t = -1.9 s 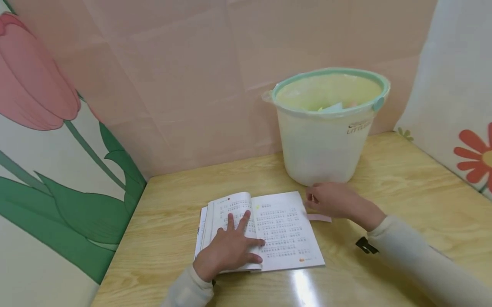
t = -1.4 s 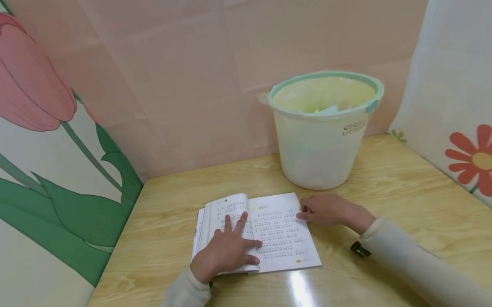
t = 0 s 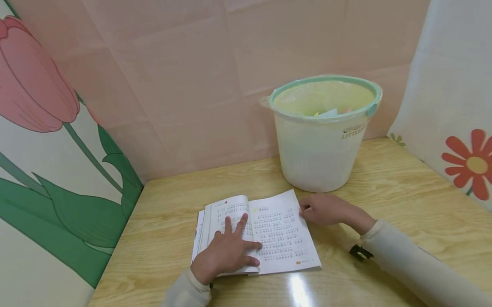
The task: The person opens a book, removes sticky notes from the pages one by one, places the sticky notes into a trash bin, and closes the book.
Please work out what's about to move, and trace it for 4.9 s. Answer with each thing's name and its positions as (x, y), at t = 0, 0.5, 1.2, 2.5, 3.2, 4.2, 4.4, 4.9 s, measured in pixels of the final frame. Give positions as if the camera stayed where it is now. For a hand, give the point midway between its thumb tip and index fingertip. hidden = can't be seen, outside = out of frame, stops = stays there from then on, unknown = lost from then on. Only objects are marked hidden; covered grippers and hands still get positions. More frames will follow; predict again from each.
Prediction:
pink sticky note strip: hidden (307, 204) (292, 200) hidden hidden (278, 199) (289, 202) hidden
right hand: (318, 214) (313, 212) (296, 207) (247, 217) (248, 214) (281, 201) (293, 206) (308, 222)

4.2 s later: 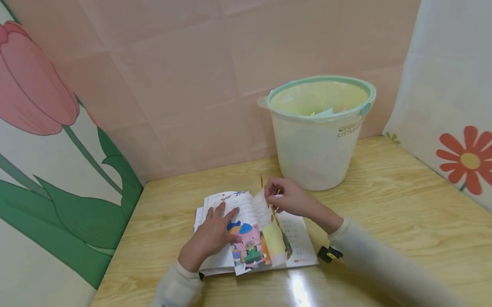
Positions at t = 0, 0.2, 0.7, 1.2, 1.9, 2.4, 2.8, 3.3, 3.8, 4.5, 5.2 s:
yellow square sticky note: (274, 242) (274, 242) (274, 242) (274, 242) (274, 242) (274, 242) (274, 242) (273, 246) (270, 243) (267, 237) (270, 232)
pink sticky note strip: (277, 196) (287, 199) hidden hidden hidden hidden (305, 216) stops
left hand: (254, 224) (254, 225) (248, 235) (245, 235) (262, 245) (271, 254) stops
right hand: (280, 199) (291, 204) (306, 219) (308, 221) (309, 221) (301, 225) (293, 244) (287, 252) (285, 246) (287, 236) (290, 232)

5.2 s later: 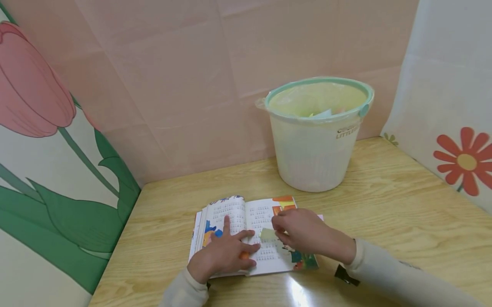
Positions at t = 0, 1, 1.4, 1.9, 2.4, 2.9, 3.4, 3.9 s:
yellow square sticky note: (270, 235) (273, 226) (274, 221) (276, 216) (277, 209) (277, 199) (279, 176) (289, 146)
right hand: (290, 234) (295, 225) (296, 221) (298, 216) (299, 211) (299, 203) (303, 178) (314, 146)

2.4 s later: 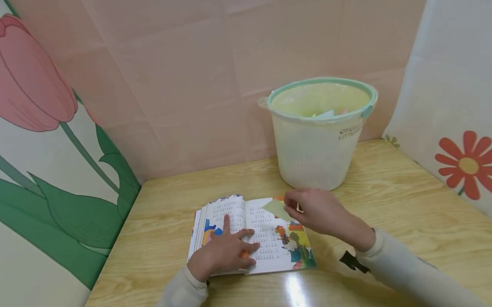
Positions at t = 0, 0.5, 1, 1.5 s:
yellow square sticky note: (278, 209) (278, 199) (280, 176) (291, 145)
right hand: (300, 211) (300, 203) (304, 178) (316, 145)

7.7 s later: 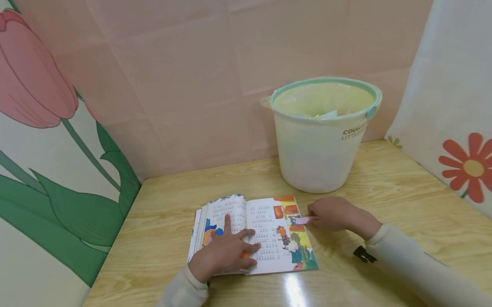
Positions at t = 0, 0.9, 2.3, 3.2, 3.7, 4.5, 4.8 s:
pink sticky note strip: (304, 220) (300, 220) hidden (294, 220) (293, 210) (299, 195) (301, 182)
right hand: (323, 223) (319, 225) (314, 239) (314, 231) (315, 224) (323, 203) (325, 188)

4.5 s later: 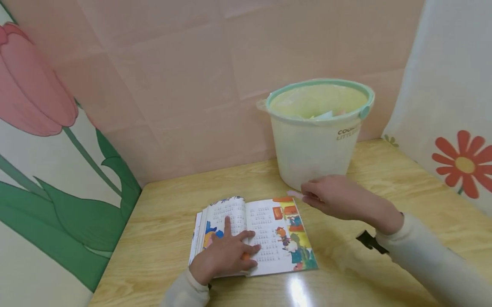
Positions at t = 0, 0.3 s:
pink sticky note strip: (296, 194) (298, 182)
right hand: (320, 202) (321, 187)

